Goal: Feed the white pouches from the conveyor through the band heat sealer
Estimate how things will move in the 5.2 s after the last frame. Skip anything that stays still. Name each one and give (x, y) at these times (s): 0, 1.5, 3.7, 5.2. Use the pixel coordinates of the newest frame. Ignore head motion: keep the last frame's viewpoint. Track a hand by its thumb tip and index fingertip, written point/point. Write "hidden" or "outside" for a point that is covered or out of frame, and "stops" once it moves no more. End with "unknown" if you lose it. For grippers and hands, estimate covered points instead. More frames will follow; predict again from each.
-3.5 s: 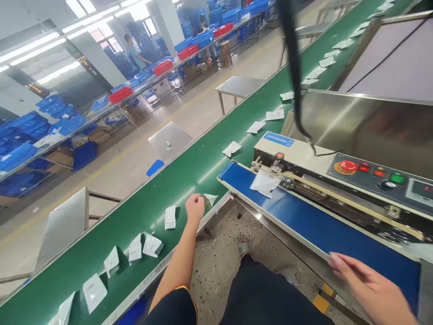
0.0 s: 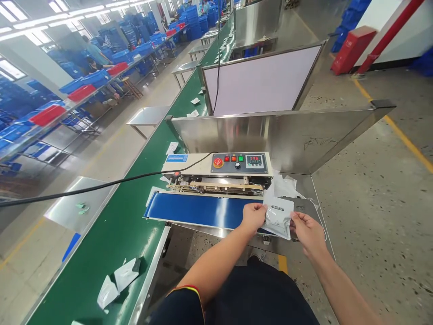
white pouch: (279, 218) (199, 203) hidden hidden
white pouch: (127, 274) (133, 241) (199, 204) hidden
white pouch: (108, 292) (108, 292) (125, 222) (225, 207)
left hand: (269, 203)/(268, 210) (139, 241)/(144, 240) (131, 225)/(137, 220) (232, 196)/(233, 199)

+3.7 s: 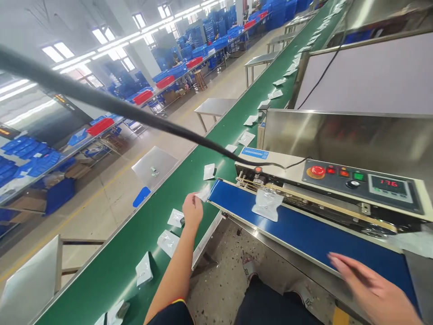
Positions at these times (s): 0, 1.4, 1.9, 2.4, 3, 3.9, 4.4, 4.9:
white pouch: (202, 193) (425, 241) (266, 191) (266, 191) (266, 191) hidden hidden hidden
white pouch: (177, 218) (177, 218) (193, 196) (221, 194) outside (275, 187) stops
white pouch: (143, 270) (143, 270) (143, 270) (143, 270) (143, 270) (143, 270) (198, 175) (337, 248)
left hand: (198, 197)/(201, 194) (316, 212)/(313, 215) (200, 201)/(192, 199) (207, 191)/(211, 193) (390, 255)/(374, 269) unknown

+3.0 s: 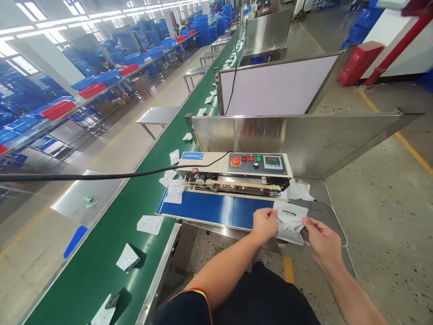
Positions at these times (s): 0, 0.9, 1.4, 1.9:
white pouch: (290, 222) (186, 190) stops
white pouch: (127, 258) (127, 258) (138, 192) (257, 217)

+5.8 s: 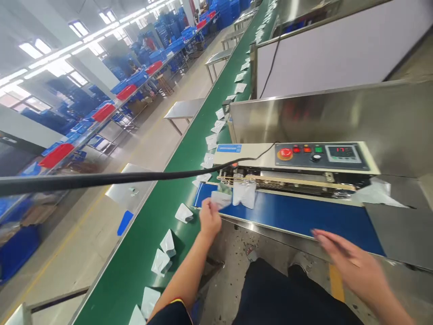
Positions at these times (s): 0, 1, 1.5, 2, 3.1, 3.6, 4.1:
white pouch: (221, 200) (334, 210) (292, 204) (292, 204) hidden hidden hidden
white pouch: (168, 242) (168, 242) (168, 242) (221, 194) (326, 208) stops
white pouch: hidden hidden hidden hidden (182, 239) (183, 208) (225, 195)
left hand: (214, 201)/(214, 200) (311, 200)/(308, 201) (194, 206)/(191, 201) (211, 193)/(212, 195) (284, 192)/(284, 195) (191, 200)/(191, 197) (223, 194)/(227, 193)

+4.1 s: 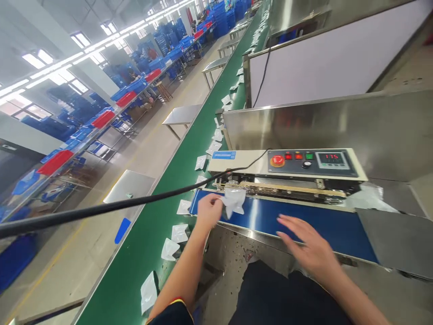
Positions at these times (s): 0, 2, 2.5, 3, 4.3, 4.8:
white pouch: (221, 203) (224, 191) (224, 191) (224, 191) hidden hidden
bunch of white pouches: hidden hidden (188, 214) (188, 214) (185, 201) (183, 226)
white pouch: hidden hidden (170, 251) (170, 251) (191, 225) (160, 287)
left hand: (218, 202)/(222, 201) (185, 195)/(183, 193) (205, 248)/(205, 246) (181, 276)/(186, 274) (201, 222)/(200, 224) (174, 278)/(175, 279)

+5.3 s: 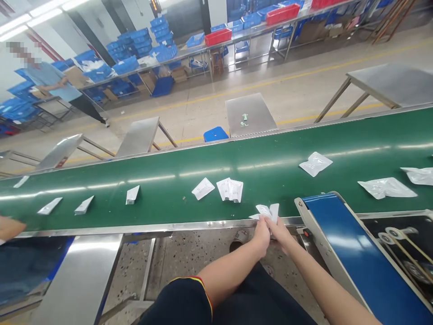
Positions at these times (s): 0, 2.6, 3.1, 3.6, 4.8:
bunch of white pouches: (273, 213) hidden outside outside outside

